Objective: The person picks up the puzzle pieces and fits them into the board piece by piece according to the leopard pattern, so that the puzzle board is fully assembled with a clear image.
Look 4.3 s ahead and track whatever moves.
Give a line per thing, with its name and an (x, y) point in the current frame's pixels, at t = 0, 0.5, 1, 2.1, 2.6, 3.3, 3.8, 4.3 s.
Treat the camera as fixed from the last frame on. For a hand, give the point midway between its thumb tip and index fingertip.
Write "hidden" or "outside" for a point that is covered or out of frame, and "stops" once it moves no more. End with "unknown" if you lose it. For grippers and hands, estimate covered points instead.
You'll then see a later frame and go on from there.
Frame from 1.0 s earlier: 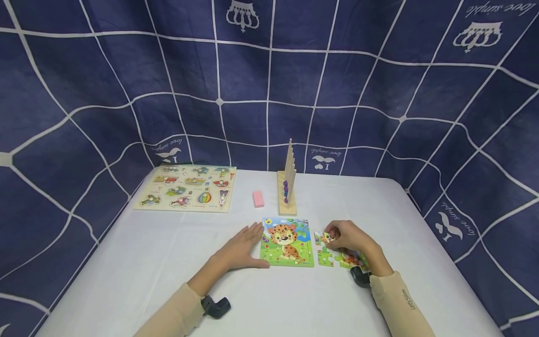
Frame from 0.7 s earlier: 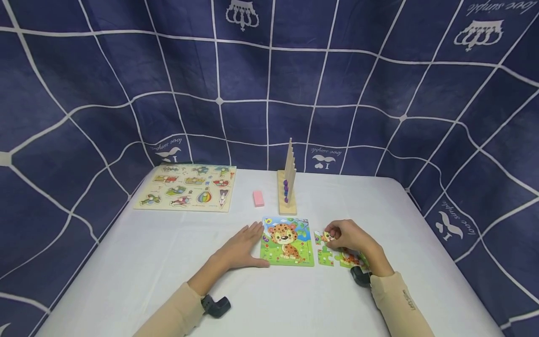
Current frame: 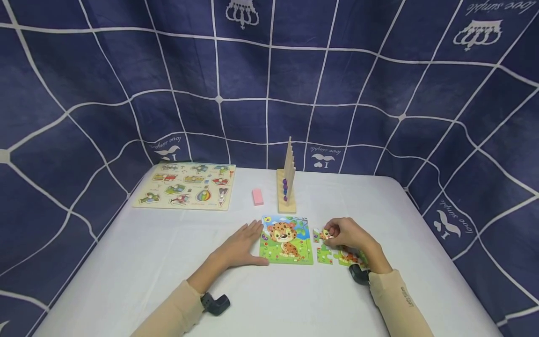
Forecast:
jigsaw piece with leopard cheek: (323, 235) (319, 235) (306, 233) (272, 236) stops
right hand: (324, 241) (321, 240) (305, 238) (275, 240) stops

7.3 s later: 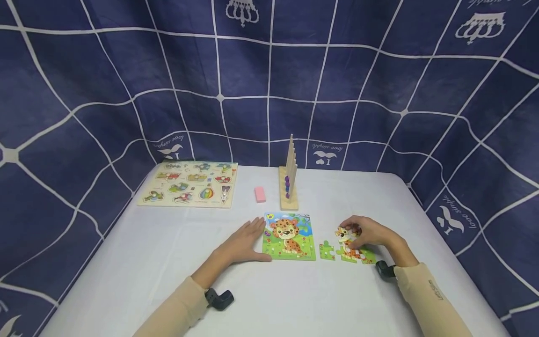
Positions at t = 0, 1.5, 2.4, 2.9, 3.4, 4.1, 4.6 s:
jigsaw piece with leopard face: (344, 235) (344, 235) (344, 234) (337, 232) (325, 232) (308, 231) (296, 230)
right hand: (344, 241) (346, 241) (347, 239) (338, 237) (327, 236) (309, 235) (299, 234)

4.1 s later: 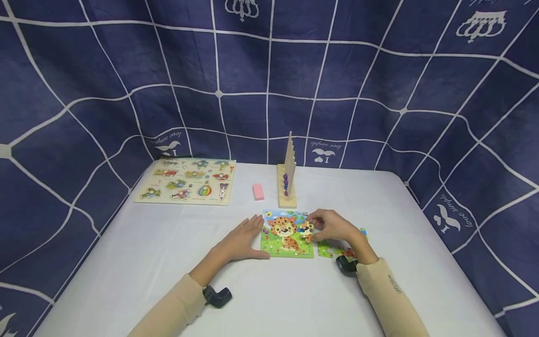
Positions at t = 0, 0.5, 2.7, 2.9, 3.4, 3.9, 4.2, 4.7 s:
jigsaw piece with leopard face: (307, 229) (294, 228) (287, 230) stops
right hand: (308, 233) (297, 232) (284, 235) stops

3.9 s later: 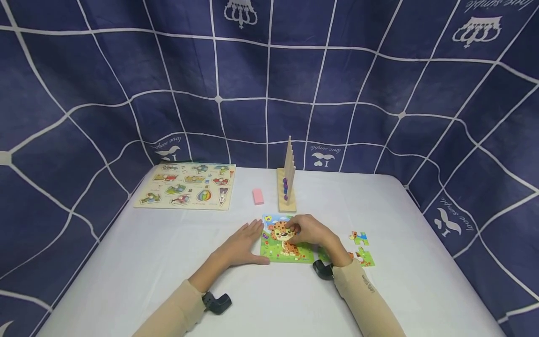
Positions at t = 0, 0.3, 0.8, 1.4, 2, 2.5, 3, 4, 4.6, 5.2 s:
right hand: (284, 240) (284, 240) (287, 239) (308, 239) (335, 239) (356, 241) (363, 243) (364, 244) (361, 244) (356, 243)

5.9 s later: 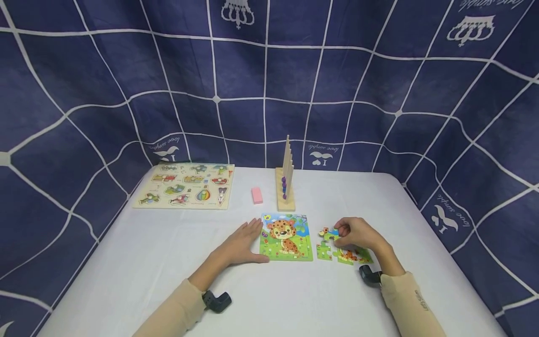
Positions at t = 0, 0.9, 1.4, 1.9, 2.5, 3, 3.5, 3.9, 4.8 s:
blue and green jigsaw piece: (331, 234) (304, 232) stops
right hand: (334, 240) (304, 240) (301, 240) (299, 239) (298, 239) (297, 239) (299, 240) (299, 239) (309, 241)

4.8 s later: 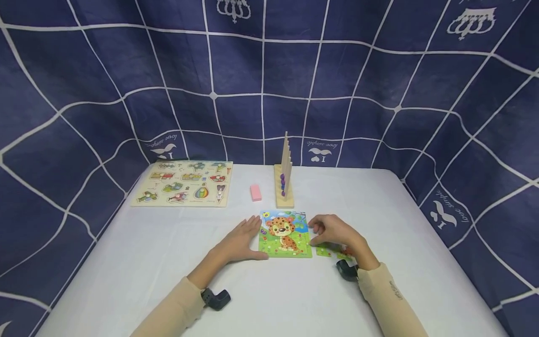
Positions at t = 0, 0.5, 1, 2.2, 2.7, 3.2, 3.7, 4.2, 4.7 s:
green grass jigsaw piece: (323, 251) (322, 248) (322, 248) (323, 248) (323, 247) (317, 244) (301, 244) (277, 244) (270, 245)
right hand: (308, 238) (317, 246) (322, 253) (322, 254) (322, 252) (318, 250) (300, 247) (275, 247) (268, 248)

